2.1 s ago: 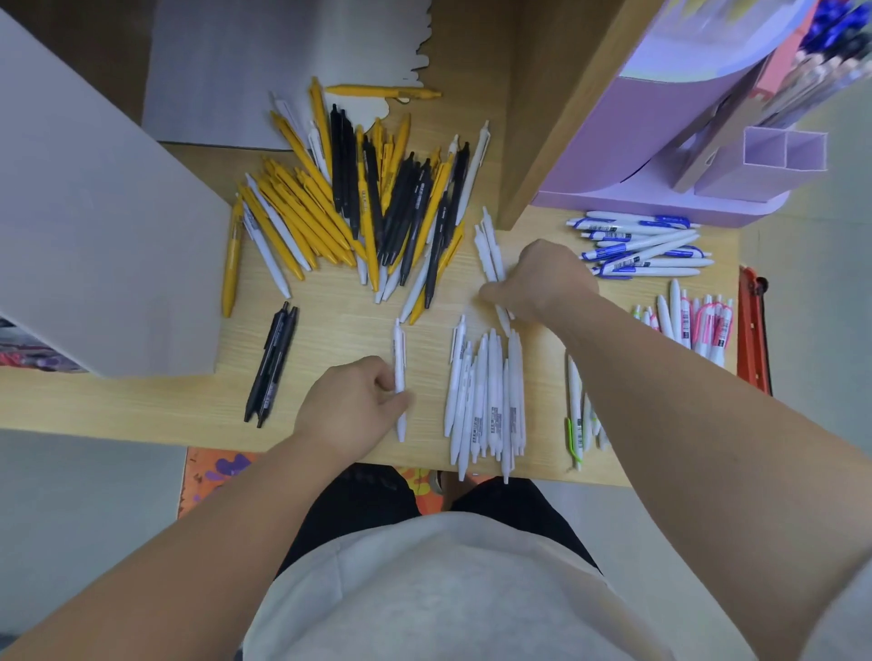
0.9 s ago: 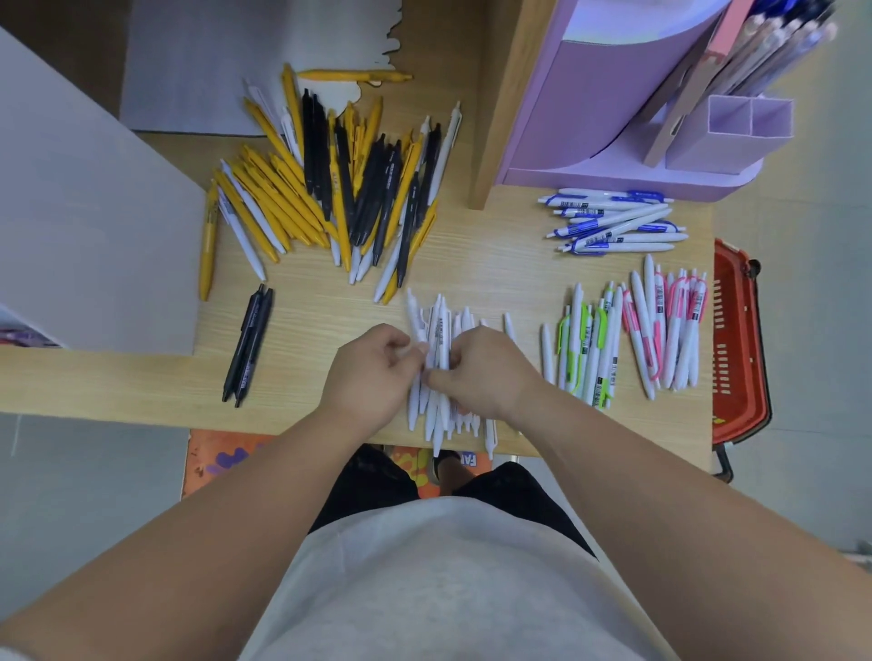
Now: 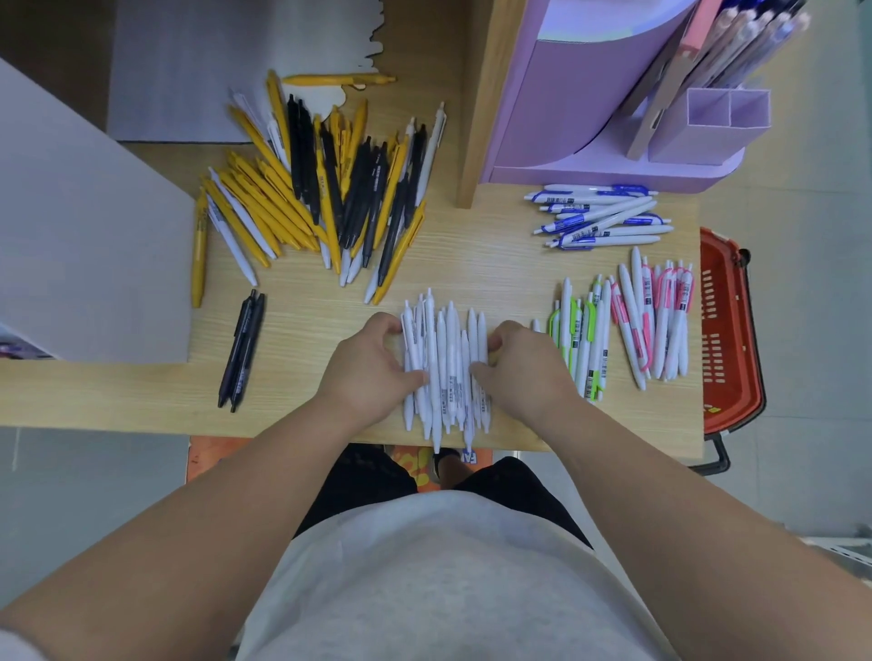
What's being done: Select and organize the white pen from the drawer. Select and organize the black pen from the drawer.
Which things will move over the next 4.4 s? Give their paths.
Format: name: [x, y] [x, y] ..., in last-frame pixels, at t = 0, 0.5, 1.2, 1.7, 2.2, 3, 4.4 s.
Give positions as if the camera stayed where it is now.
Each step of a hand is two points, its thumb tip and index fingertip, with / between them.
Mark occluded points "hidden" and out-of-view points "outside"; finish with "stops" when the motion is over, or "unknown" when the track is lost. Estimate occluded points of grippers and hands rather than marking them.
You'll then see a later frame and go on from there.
bunch of black pens: [360, 194] [360, 194] [360, 194] [358, 185] [358, 188] [355, 201] [206, 276]
pair of black pens: [405, 204] [405, 204] [401, 198] [399, 199] [414, 202] [412, 208] [374, 190]
left hand: [428, 374]/[405, 328] [408, 348]/[391, 321] [342, 218]/[316, 201] [361, 204]/[340, 179] [354, 217]/[330, 217] [358, 231]/[327, 230] [208, 302]/[226, 315]
right hand: [478, 359]/[491, 347] [476, 327]/[500, 330] [379, 219]/[414, 232] [395, 218]/[417, 230] [417, 196]/[424, 221] [405, 212]/[428, 234] [372, 210]/[390, 224]

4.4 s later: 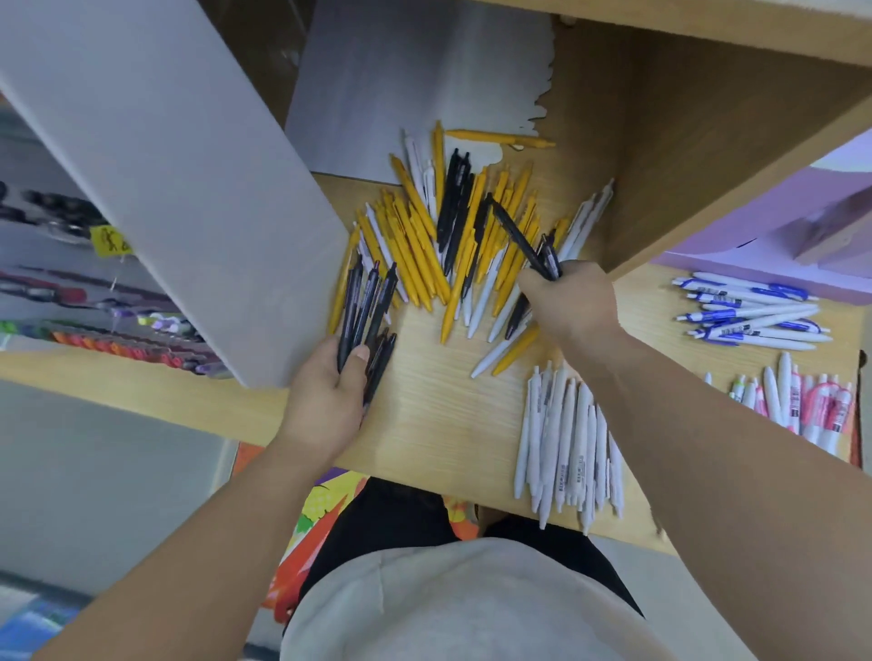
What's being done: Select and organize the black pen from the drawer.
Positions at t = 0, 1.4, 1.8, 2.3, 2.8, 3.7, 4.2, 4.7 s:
bunch of black pens: [361, 316] [370, 375] [368, 374] [368, 374] [362, 371] [369, 373] [362, 390] [362, 390]
pair of black pens: [534, 259] [420, 395] [409, 391] [396, 391] [390, 390] [393, 400] stops
left hand: [360, 342]/[371, 356] [367, 386]/[354, 366] [374, 387]/[361, 370] [377, 403]/[353, 368] [367, 392]/[361, 373] [380, 389]/[360, 363] [423, 270]/[407, 249] [466, 219]/[430, 229]
right hand: [528, 277]/[547, 296] [419, 399]/[431, 383] [400, 383]/[418, 384] [392, 377]/[410, 399] [375, 368]/[404, 395] [402, 379]/[420, 397] [485, 270]/[486, 303] [464, 269]/[470, 292]

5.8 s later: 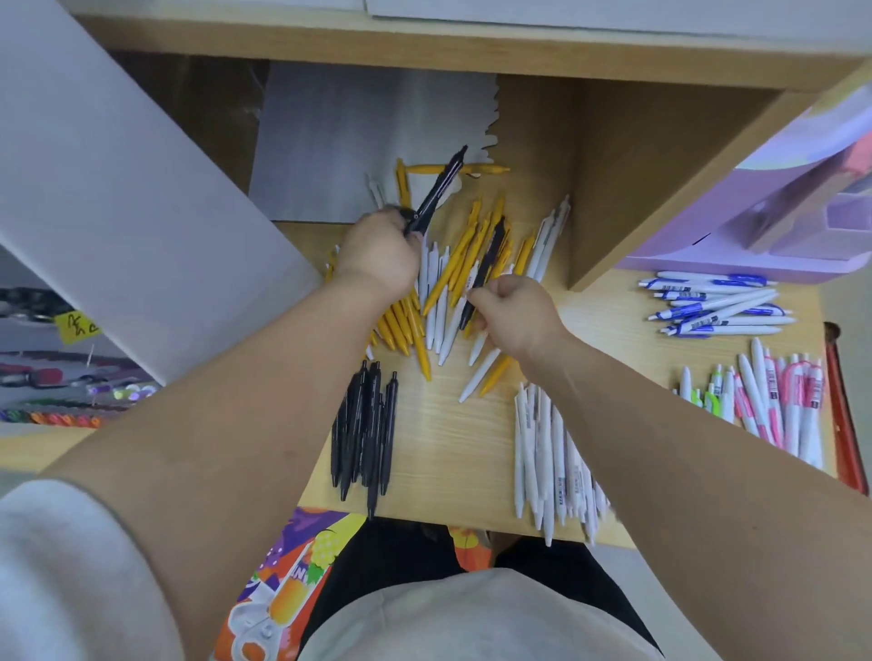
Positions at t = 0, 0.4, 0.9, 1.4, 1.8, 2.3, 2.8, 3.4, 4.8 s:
bunch of black pens: [429, 202] [440, 203] [339, 413] [343, 410] [335, 414] [327, 420] [322, 425] [321, 415] [321, 415]
black pen: [482, 275] [502, 293] [444, 403] [406, 420] [398, 421] [381, 434] [392, 427] stops
black pen: hidden [379, 184] [379, 184] [379, 184] [379, 184] [379, 184] [379, 184] [377, 185] [413, 426]
left hand: [412, 228]/[410, 233] [411, 212]/[407, 209] [328, 445]/[333, 456] [328, 436]/[328, 445] [332, 434]/[329, 445] [364, 451]/[319, 426] [364, 465]/[304, 415] [331, 460]/[308, 432] [363, 444]/[332, 434]
right hand: [478, 294]/[480, 316] [503, 314]/[507, 337] [451, 425]/[460, 443] [406, 440]/[416, 458] [393, 418]/[409, 441] [381, 438]/[384, 450] [393, 411]/[402, 418] [386, 204]/[400, 224] [422, 459]/[426, 481]

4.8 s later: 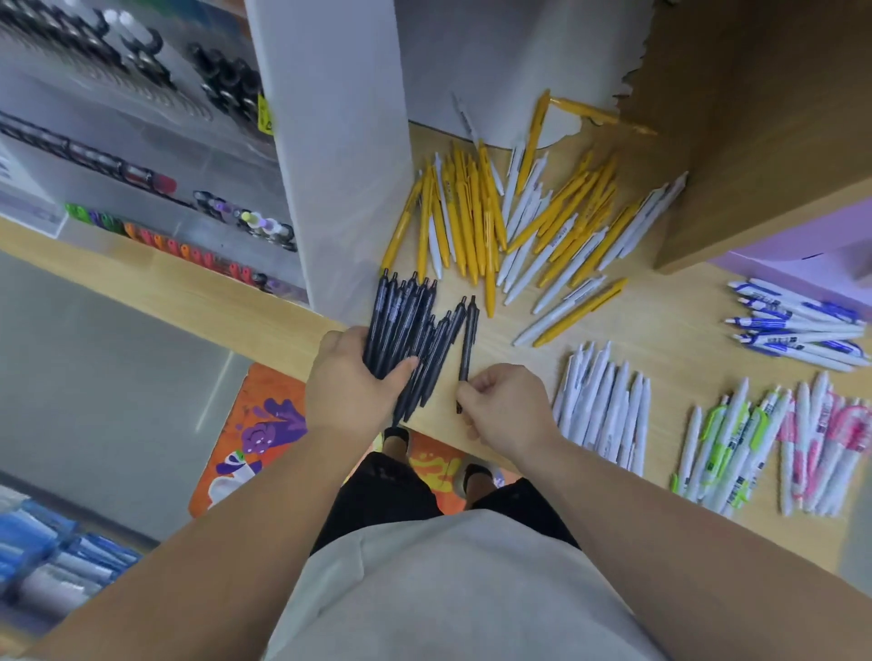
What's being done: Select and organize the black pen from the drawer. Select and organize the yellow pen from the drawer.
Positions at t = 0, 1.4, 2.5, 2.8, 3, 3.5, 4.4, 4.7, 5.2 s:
white pen: [559, 312] [559, 312] [524, 289] [568, 261] [577, 259] [571, 237] [552, 394] [555, 385] [537, 401]
bunch of white pens: [643, 221] [643, 221] [609, 235] [603, 239] [593, 254] [583, 257] [616, 407] [609, 416] [608, 421]
left hand: [415, 356]/[384, 340] [456, 359]/[433, 329] [496, 318]/[499, 315] [544, 274]/[541, 276] [562, 280]/[545, 283] [548, 267]/[547, 287] [541, 408]/[515, 430] [552, 399]/[538, 385] [534, 396]/[535, 368]
right hand: [466, 387]/[465, 408] [599, 307]/[594, 308] [619, 265]/[620, 258] [583, 253]/[616, 275] [577, 268]/[612, 290] [575, 275]/[594, 292] [607, 431]/[644, 451] [600, 430]/[638, 458] [618, 412]/[647, 437]

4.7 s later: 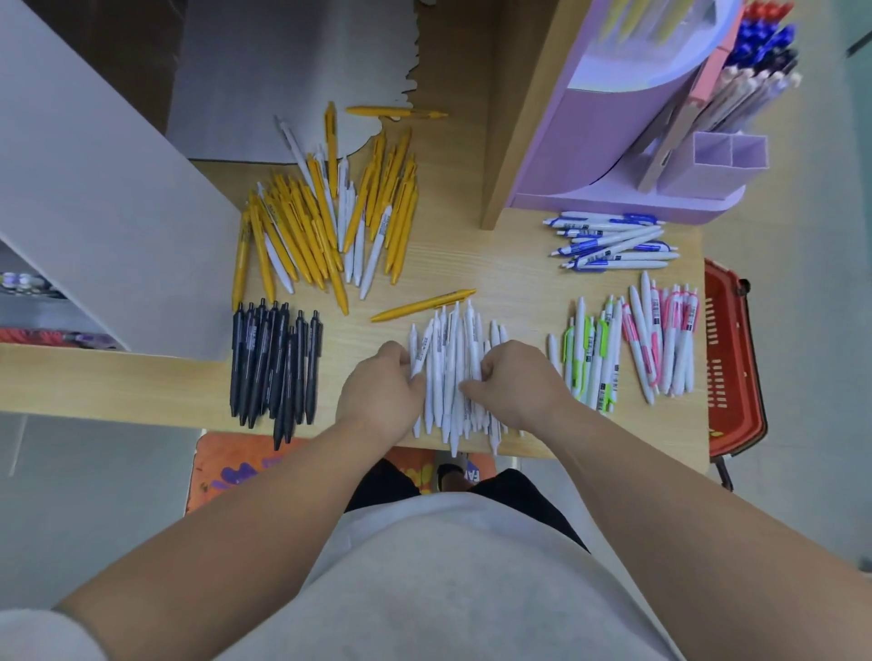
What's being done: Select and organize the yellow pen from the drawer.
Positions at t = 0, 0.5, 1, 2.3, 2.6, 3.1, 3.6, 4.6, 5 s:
white pen: [421, 354] [411, 374] [413, 371] [413, 371] [413, 371] [413, 371] [413, 371] hidden hidden
bunch of white pens: [350, 221] [350, 221] [350, 221] [350, 221] [360, 213] [355, 201] [362, 248] [397, 369] [394, 370]
white pen: [375, 252] [375, 252] [375, 252] [375, 252] [375, 252] [385, 242] [457, 283] [516, 377] [509, 377]
left hand: [419, 367]/[408, 360] [403, 370]/[402, 345] [392, 345]/[387, 330] [375, 235]/[343, 231] [383, 236]/[341, 222] [362, 217]/[342, 233] [376, 260]/[366, 286] [389, 368]/[389, 367] [383, 373]/[384, 354]
right hand: [466, 380]/[497, 393] [474, 359]/[507, 373] [488, 334]/[513, 346] [414, 214]/[413, 201] [411, 229]/[413, 233] [381, 253]/[397, 259] [458, 296]/[470, 314] [548, 356]/[547, 356] [513, 374]/[515, 366]

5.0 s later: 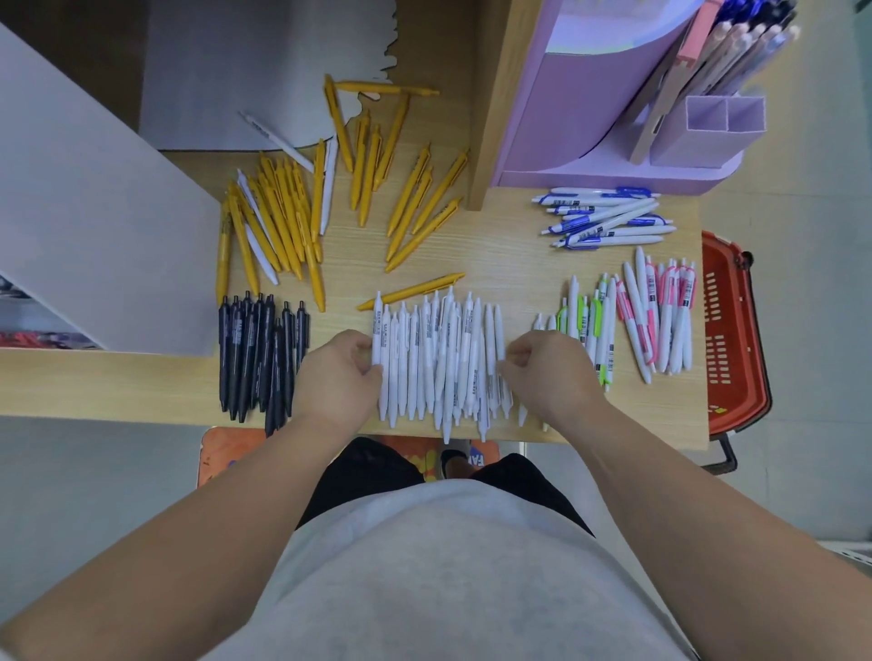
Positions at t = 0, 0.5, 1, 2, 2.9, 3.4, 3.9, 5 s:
white pen: [260, 253] [260, 253] [260, 253] [252, 242] [272, 232] [352, 361] stops
bunch of white pens: [251, 202] [251, 202] [251, 202] [251, 202] [251, 202] [254, 194] [239, 176] [260, 172]
white pen: [327, 185] [327, 185] [327, 185] [327, 185] [327, 185] [327, 185] [326, 185] [345, 144]
left hand: [372, 362]/[373, 343] [372, 368]/[369, 347] [370, 365]/[369, 350] [259, 261]/[262, 262] [292, 239]/[285, 261] [264, 232]/[265, 228] [264, 205]/[266, 217] [281, 190]/[277, 205]
right hand: [504, 357]/[507, 350] [517, 362]/[530, 376] [431, 356]/[448, 370] [412, 286]/[400, 278] [412, 287]/[414, 280] [369, 201]/[364, 210] [320, 193]/[339, 200] [354, 168]/[360, 180]

